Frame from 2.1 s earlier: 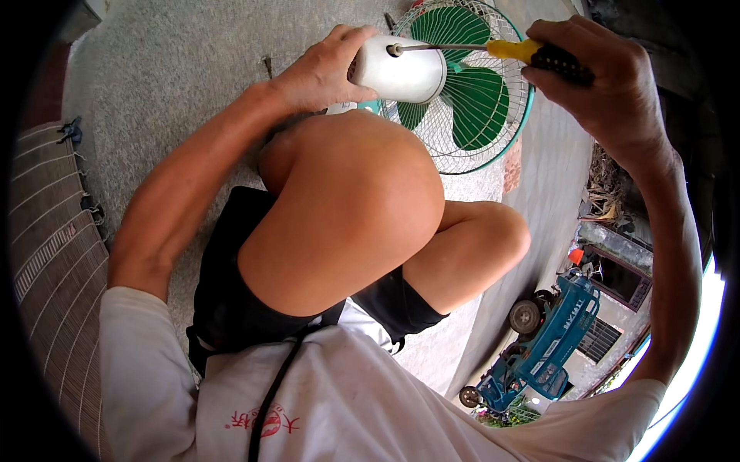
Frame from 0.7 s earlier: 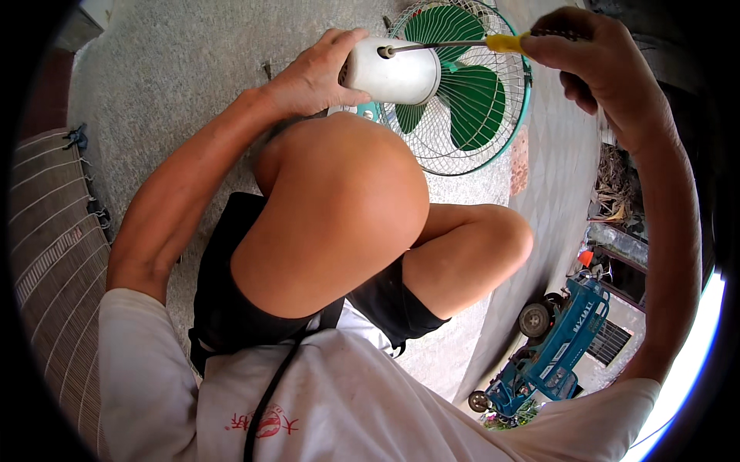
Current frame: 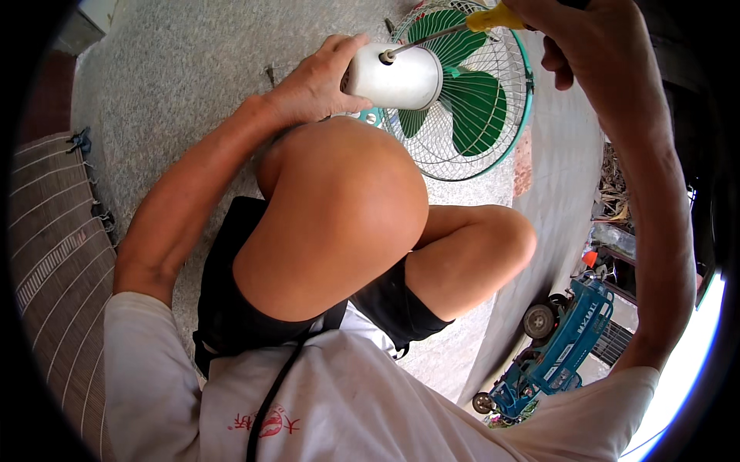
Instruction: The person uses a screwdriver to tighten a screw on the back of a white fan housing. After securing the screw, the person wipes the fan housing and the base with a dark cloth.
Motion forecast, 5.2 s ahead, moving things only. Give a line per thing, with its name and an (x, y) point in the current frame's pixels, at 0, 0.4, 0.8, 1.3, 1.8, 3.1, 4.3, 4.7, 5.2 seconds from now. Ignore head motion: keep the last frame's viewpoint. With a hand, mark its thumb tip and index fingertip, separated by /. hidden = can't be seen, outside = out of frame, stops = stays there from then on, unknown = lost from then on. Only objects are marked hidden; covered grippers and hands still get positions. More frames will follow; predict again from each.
white and green table fan: (424, 83) (434, 82) (425, 79) (402, 86) (402, 86) (416, 83) (373, 28) (380, 26) (385, 30)
large yellow and black screwdriver: (483, 21) (605, 67) (466, 144) (430, 134) (432, 123) (446, 136) (532, 180) (523, 175) (534, 178)
left hand: (363, 103)/(365, 36) (372, 102)/(375, 36) (367, 102)/(368, 31) (365, 108)/(372, 37) (369, 108)/(374, 37) (363, 108)/(364, 32) (333, 64)/(295, 17) (330, 36)/(320, 4) (345, 25)/(341, 17)
right hand: (517, 5)/(542, 15) (645, 87)/(646, 64) (468, 89)/(460, 68) (394, 66)/(402, 56) (403, 62)/(409, 55) (417, 62)/(426, 50) (571, 103)/(559, 102) (556, 94)/(548, 88) (571, 94)/(557, 101)

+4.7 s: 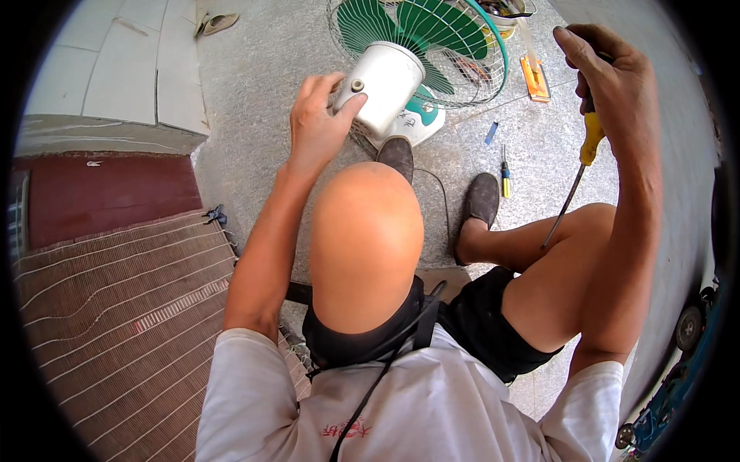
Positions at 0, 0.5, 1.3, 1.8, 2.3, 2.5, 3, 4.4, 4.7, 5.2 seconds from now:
large yellow and black screwdriver: (587, 152) (585, 152) (583, 157) (583, 158) (571, 149) (584, 156) (581, 154) (582, 158) (584, 163) (580, 137)
left hand: (361, 98)/(341, 76) (367, 85)/(360, 80) (346, 65)/(339, 74) (357, 73)/(353, 83) (351, 79)/(348, 84) (343, 73)/(338, 72) (364, 89)/(363, 79) (352, 75)/(356, 77) (353, 76)/(355, 76) (314, 92)/(303, 91)
right hand: (561, 37)/(564, 36) (562, 26)/(563, 44) (554, 30)/(557, 47) (555, 37)/(554, 51) (538, 25)/(542, 43) (564, 36)/(558, 50) (554, 31)/(552, 42) (542, 23)/(548, 44) (542, 23)/(544, 41) (578, 30)/(574, 35)

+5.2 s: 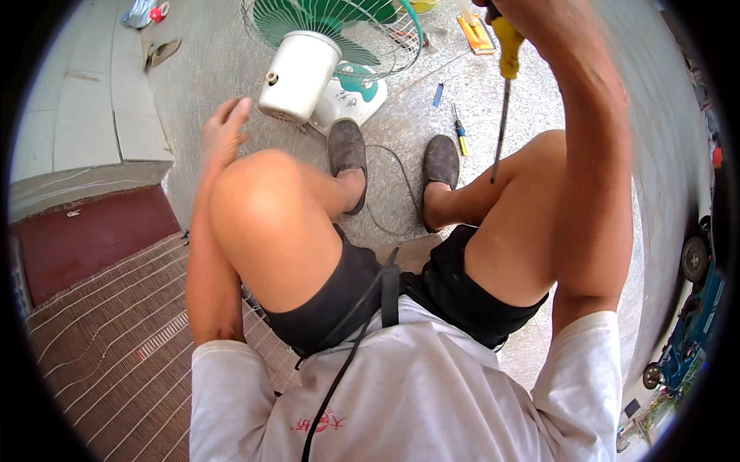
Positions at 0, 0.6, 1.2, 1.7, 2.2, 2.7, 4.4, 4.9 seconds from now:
large yellow and black screwdriver: (509, 67) (507, 55) (572, 127) (499, 134) (453, 141) stops
left hand: (241, 96)/(236, 98) (197, 205)/(179, 184) (271, 208)/(252, 177) (248, 224)/(237, 191) (241, 205)/(234, 178) (474, 369)/(506, 357) unknown
right hand: outside outside (614, 97)/(605, 98) (527, 181)/(515, 180) (502, 187)/(491, 190) (439, 191)/(429, 192) (512, 202)/(501, 201) (498, 214)/(488, 215)

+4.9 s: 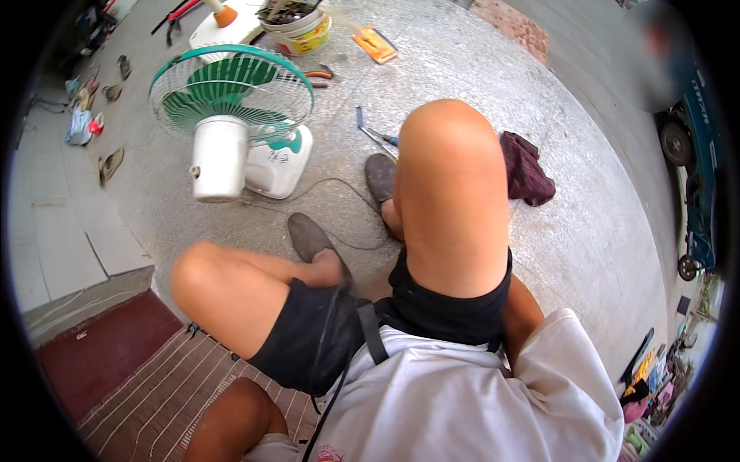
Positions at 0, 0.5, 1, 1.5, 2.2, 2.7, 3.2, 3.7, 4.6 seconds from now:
white and green table fan: (225, 133) (225, 133) (225, 133) (225, 133) (225, 133) (225, 133) (231, 112) (231, 126) (222, 136)
dark maroon cloth: (526, 169) (523, 163) (528, 165) (515, 176) (251, 246) (296, 190) (198, 158) (299, 180) (224, 159)
right hand: (460, 204)/(453, 209) (514, 181)/(536, 167) (528, 176)/(542, 167) (531, 178)/(534, 176) (330, 215)/(335, 169) (318, 152)/(324, 150) (231, 137)/(230, 118) (324, 151)/(333, 146) (243, 133)/(236, 116)

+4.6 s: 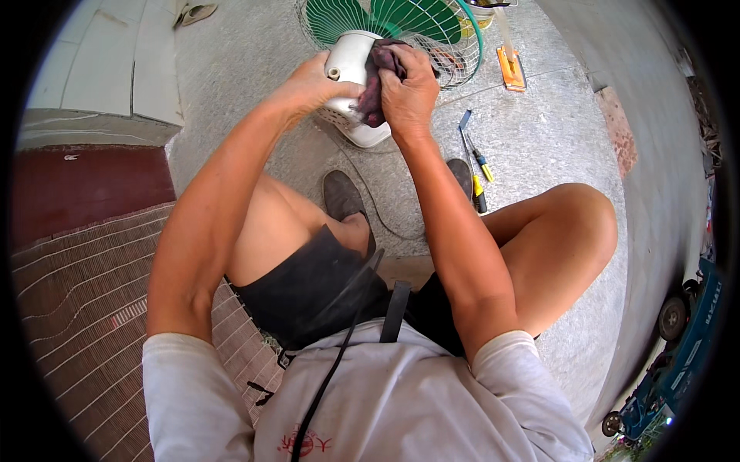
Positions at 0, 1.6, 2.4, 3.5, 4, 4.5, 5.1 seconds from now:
white and green table fan: (358, 52) (345, 46) (357, 54) (350, 58) (360, 51) (374, 58) (362, 71)
dark maroon cloth: (379, 79) (266, 92) (397, 79) (375, 67) (397, 75) (420, 108) (379, 18)
left hand: (364, 90)/(347, 64) (316, 120)/(316, 84) (366, 73)/(333, 59) (371, 68)/(369, 78) (386, 69)/(369, 77) (390, 96)/(344, 84) (401, 109)/(349, 99)
right hand: (386, 66)/(390, 46) (300, 103)/(279, 87) (412, 63)/(413, 56) (381, 110)/(383, 84) (389, 117)/(392, 93) (428, 94)/(424, 92) (352, 53)/(350, 53)

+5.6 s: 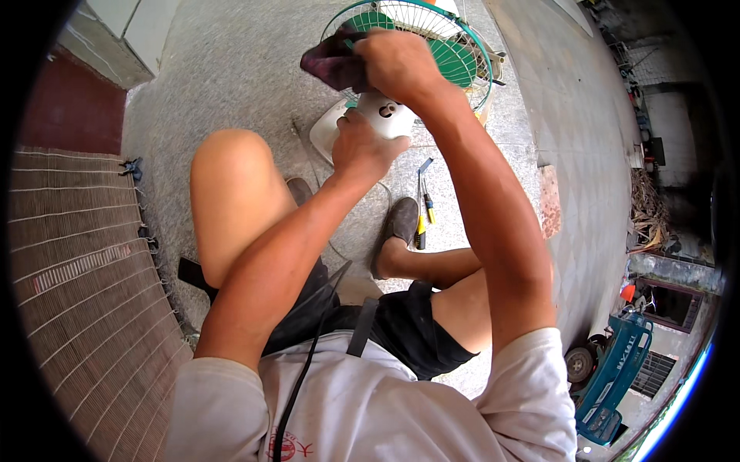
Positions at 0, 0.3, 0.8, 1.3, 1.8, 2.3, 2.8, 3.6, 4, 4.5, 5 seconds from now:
white and green table fan: (387, 102) (396, 84) (393, 90) (389, 95) (393, 97) (395, 98) (397, 94) (409, 95) (400, 92) (395, 94) (391, 96)
dark maroon cloth: (339, 64) (432, 104) (364, 195) (378, 160) (355, 178) (378, 163) (367, 167) (367, 157) (354, 173) (362, 157) (363, 147)
left hand: (404, 143)/(357, 118) (404, 140)/(356, 115) (395, 125)/(347, 85) (394, 122)/(359, 80) (403, 117)/(369, 80) (407, 116)/(374, 82) (401, 111)/(372, 80) (416, 116)/(386, 85) (407, 111)/(375, 79) (406, 110)/(373, 82) (400, 108)/(365, 78)
right hand: (371, 63)/(361, 56) (428, 128)/(431, 119) (380, 191)/(380, 186) (392, 133)/(399, 131) (332, 190)/(329, 189) (347, 162)/(345, 155) (369, 156)/(394, 144) (380, 126)/(380, 121) (370, 160)/(372, 152) (374, 147)/(380, 141) (348, 156)/(346, 143)

